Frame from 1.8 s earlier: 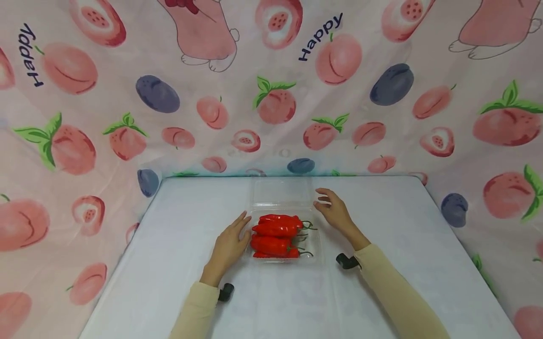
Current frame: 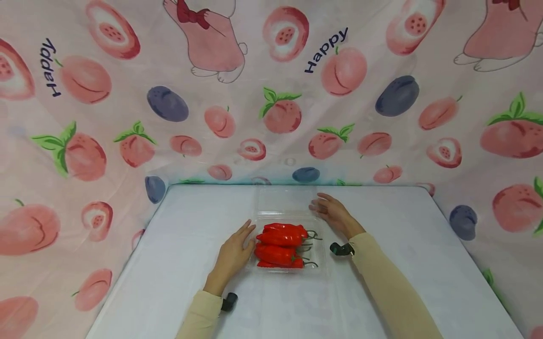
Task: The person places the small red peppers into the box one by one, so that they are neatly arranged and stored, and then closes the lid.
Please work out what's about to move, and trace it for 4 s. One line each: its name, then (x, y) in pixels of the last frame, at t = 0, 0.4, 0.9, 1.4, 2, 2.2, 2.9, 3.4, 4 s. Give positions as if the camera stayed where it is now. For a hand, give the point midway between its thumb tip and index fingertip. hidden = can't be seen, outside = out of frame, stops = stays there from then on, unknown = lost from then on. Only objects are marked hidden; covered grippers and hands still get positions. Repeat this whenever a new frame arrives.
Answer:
clear plastic hinged box of red peppers: (287, 232) (287, 231) (287, 227) (287, 221) stops
left hand: (257, 232) (257, 232) (257, 232) (257, 232) (255, 228) (252, 221) (242, 194) (246, 180) (252, 172)
right hand: (320, 197) (319, 195) (321, 191) (321, 188) stops

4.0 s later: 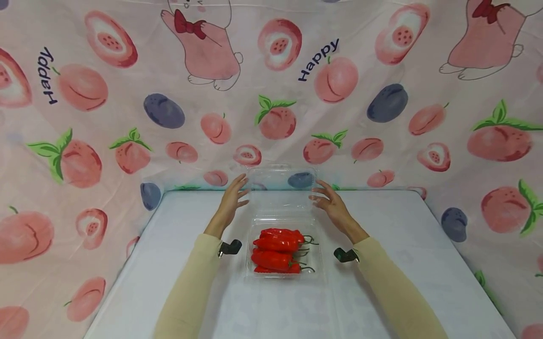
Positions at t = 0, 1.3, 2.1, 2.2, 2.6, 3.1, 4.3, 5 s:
clear plastic hinged box of red peppers: (282, 224) (283, 229) (284, 232) (284, 233) (285, 235) (285, 236) (287, 225) (286, 225)
left hand: (248, 177) (248, 182) (249, 188) (249, 189) (249, 194) (251, 199) (253, 205) (255, 212)
right hand: (318, 190) (323, 187) (324, 196) (325, 197) (326, 202) (328, 205) (325, 208) (323, 216)

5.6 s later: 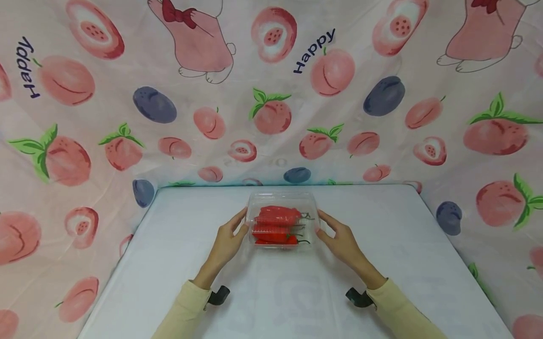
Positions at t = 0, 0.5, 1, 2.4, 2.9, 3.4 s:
left hand: (250, 215) (250, 221) (249, 225) (250, 234) stops
right hand: (319, 219) (318, 224) (319, 227) (320, 233) stops

